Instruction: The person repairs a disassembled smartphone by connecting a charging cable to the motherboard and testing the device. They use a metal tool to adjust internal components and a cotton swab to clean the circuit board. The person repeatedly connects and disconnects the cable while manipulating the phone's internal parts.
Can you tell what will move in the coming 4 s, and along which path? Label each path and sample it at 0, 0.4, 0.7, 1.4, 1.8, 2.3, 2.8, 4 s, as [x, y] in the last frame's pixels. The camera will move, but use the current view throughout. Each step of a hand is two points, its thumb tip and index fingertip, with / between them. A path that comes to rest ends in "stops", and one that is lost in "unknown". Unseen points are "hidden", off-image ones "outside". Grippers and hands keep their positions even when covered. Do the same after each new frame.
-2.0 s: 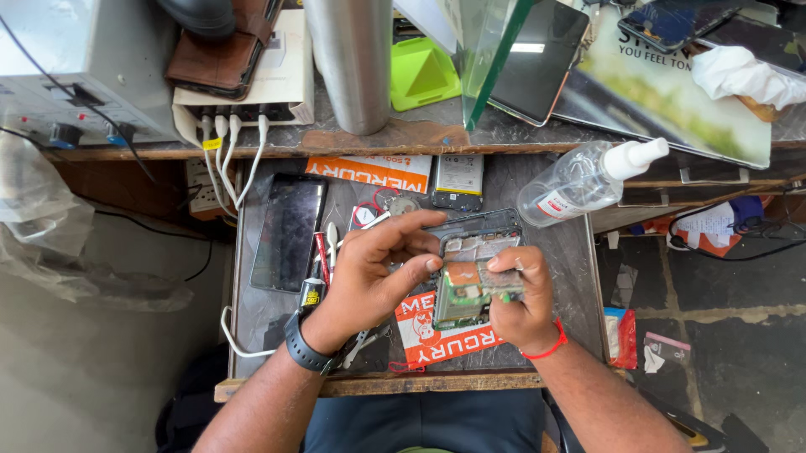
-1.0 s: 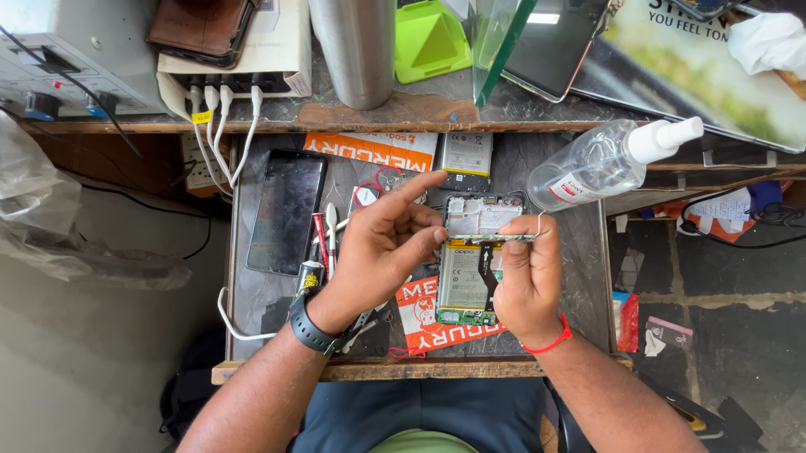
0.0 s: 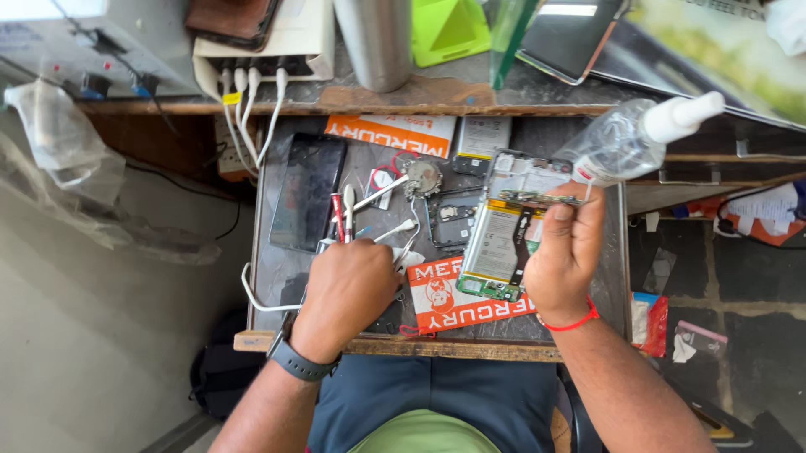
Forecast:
opened smartphone with exposed motherboard and battery: [510, 228] [507, 232] [499, 237] [486, 242] stops
metal tweezers: [404, 252] [399, 256] [382, 232] [417, 264] stops
left hand: [402, 276]/[377, 274] [386, 229]/[378, 194] [400, 241]/[405, 202] [424, 251]/[428, 244] stops
right hand: [561, 206]/[548, 206] [553, 205]/[544, 203] [540, 206]/[530, 206] [511, 211]/[510, 208] [507, 214]/[507, 210] stops

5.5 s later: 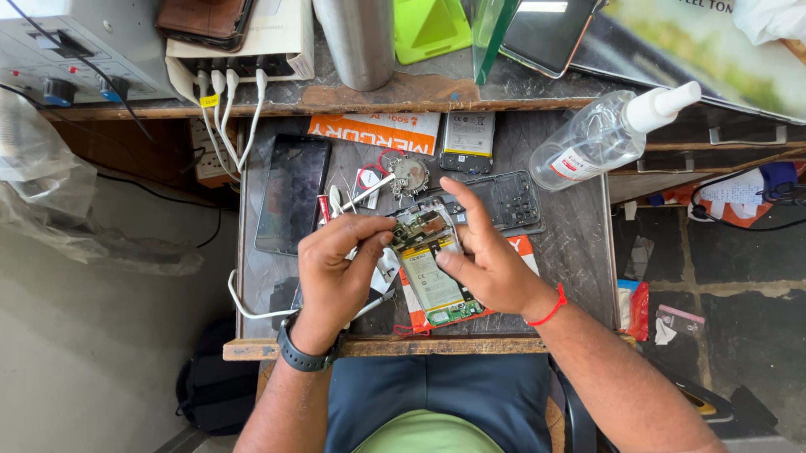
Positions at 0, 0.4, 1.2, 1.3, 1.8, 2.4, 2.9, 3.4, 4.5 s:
opened smartphone with exposed motherboard and battery: [435, 266] [431, 263] [432, 252] [431, 250] [432, 250] stops
left hand: [387, 234]/[389, 221] [381, 230]/[390, 217] [395, 232]/[399, 201] [395, 232]/[397, 199] [391, 227]/[396, 194] [392, 228]/[396, 198] [392, 228]/[396, 206] stops
right hand: [439, 258]/[445, 181] [437, 268]/[437, 185] [446, 242]/[455, 179] [443, 239]/[449, 181] [444, 236]/[448, 197] [442, 235]/[451, 199] [451, 239]/[453, 205] [454, 236]/[455, 205] [462, 230]/[458, 206]

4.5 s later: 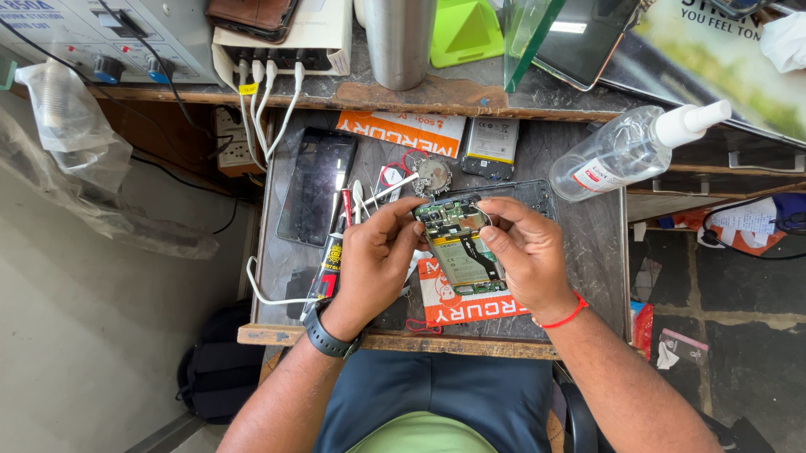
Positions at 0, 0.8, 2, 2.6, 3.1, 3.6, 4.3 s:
opened smartphone with exposed motherboard and battery: [460, 247] [467, 251] [447, 253] [441, 255] [448, 255] [425, 249] [431, 253]
left hand: [419, 222]/[425, 202] [432, 232]/[437, 203] [454, 252]/[437, 207] [451, 242]/[430, 210] [457, 249]/[438, 213] [428, 233]/[403, 197] [422, 235]/[415, 187]
right hand: [484, 232]/[482, 208] [490, 226]/[484, 224] [476, 240]/[470, 232] [470, 257]/[466, 237] [471, 247]/[469, 229] [451, 267]/[435, 247] [449, 261]/[432, 254]

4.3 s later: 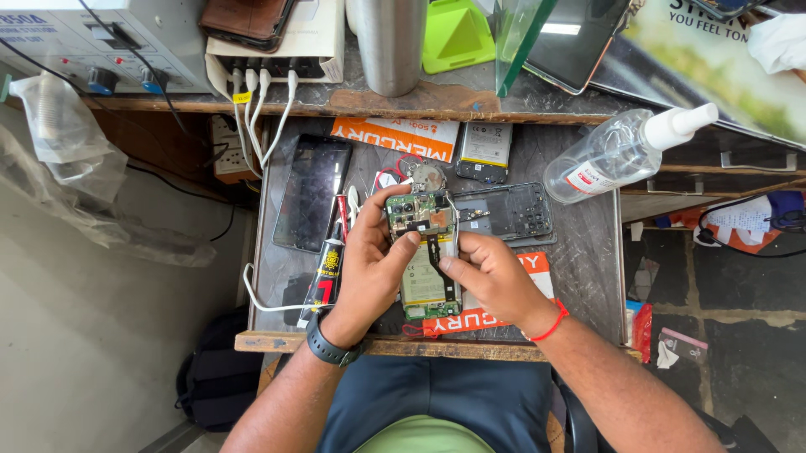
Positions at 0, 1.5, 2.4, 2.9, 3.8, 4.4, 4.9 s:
opened smartphone with exposed motherboard and battery: [426, 254] [498, 219] [507, 222] [511, 216] [512, 200] stops
white charging cable: [277, 308] [277, 308] [277, 308] [277, 308] [344, 293] stops
white paper scrap: hidden [402, 261] [402, 261] [398, 231] [385, 160] stops
left hand: [416, 236]/[408, 190] [277, 263]/[271, 255] [386, 261]/[398, 228] [382, 225]/[375, 215] [452, 267]/[438, 264] stops
right hand: [444, 261]/[428, 255] [511, 207]/[501, 185] [518, 211]/[508, 189] [520, 205]/[513, 185] [523, 196]/[521, 180] stops

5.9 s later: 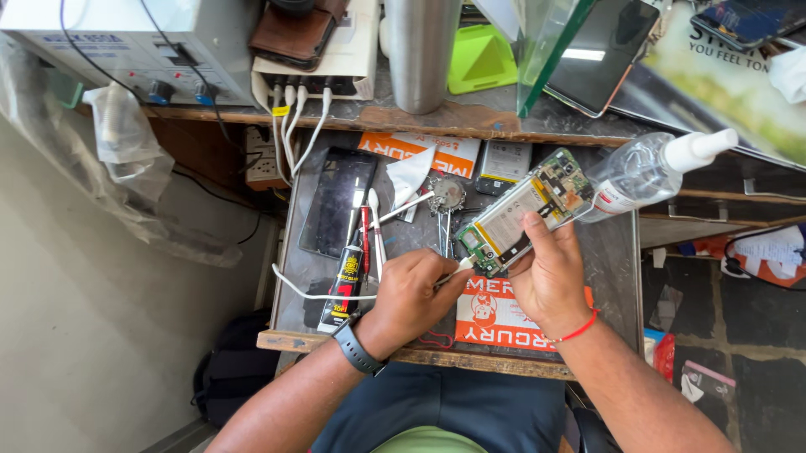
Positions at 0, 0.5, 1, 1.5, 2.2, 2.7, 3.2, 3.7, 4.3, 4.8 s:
opened smartphone with exposed motherboard and battery: [525, 213] [524, 213] [506, 233] [504, 245] [509, 253] [512, 258] [506, 250] stops
white charging cable: [356, 297] [348, 302] [409, 323] stops
left hand: [471, 274]/[451, 274] [473, 278]/[449, 272] [458, 254]/[451, 233] [472, 281]/[468, 250] [484, 290]/[474, 260] [517, 239]/[506, 224] [496, 223]/[494, 222] [495, 229]/[489, 228] [493, 227]/[495, 219] [491, 226]/[490, 225]
right hand: [533, 216]/[533, 193] [534, 214]/[532, 193] [539, 221]/[519, 209] [527, 226]/[505, 214] [527, 232]/[506, 220] [532, 237]/[512, 223] [521, 237]/[506, 222] stops

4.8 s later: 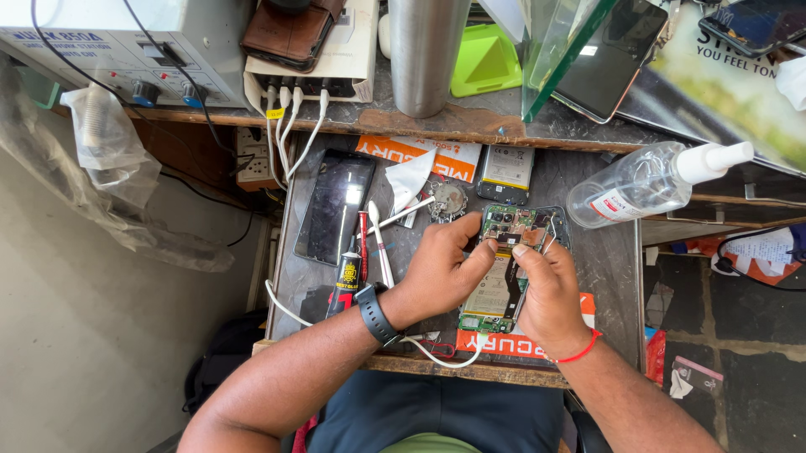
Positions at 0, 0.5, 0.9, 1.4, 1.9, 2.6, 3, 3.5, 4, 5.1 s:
opened smartphone with exposed motherboard and battery: [505, 269] [503, 268] [505, 266] [505, 266] [504, 265] [504, 264] [503, 263] [484, 250] [486, 257] [487, 262]
left hand: [493, 242]/[492, 239] [494, 242]/[494, 237] [413, 159]/[381, 120] [409, 156]/[377, 120] [433, 170]/[413, 139] [501, 240]/[472, 246] [495, 234]/[491, 231] [479, 222]/[487, 220] [485, 232]/[486, 199] [495, 244]/[486, 203]
right hand: [520, 249]/[504, 237] [520, 249]/[506, 234] [522, 246]/[506, 231] [522, 247]/[507, 233] [522, 247]/[507, 232] [524, 245]/[509, 232] [522, 244]/[505, 229] [507, 244]/[493, 217] [515, 240]/[501, 223] [513, 245]/[501, 233]

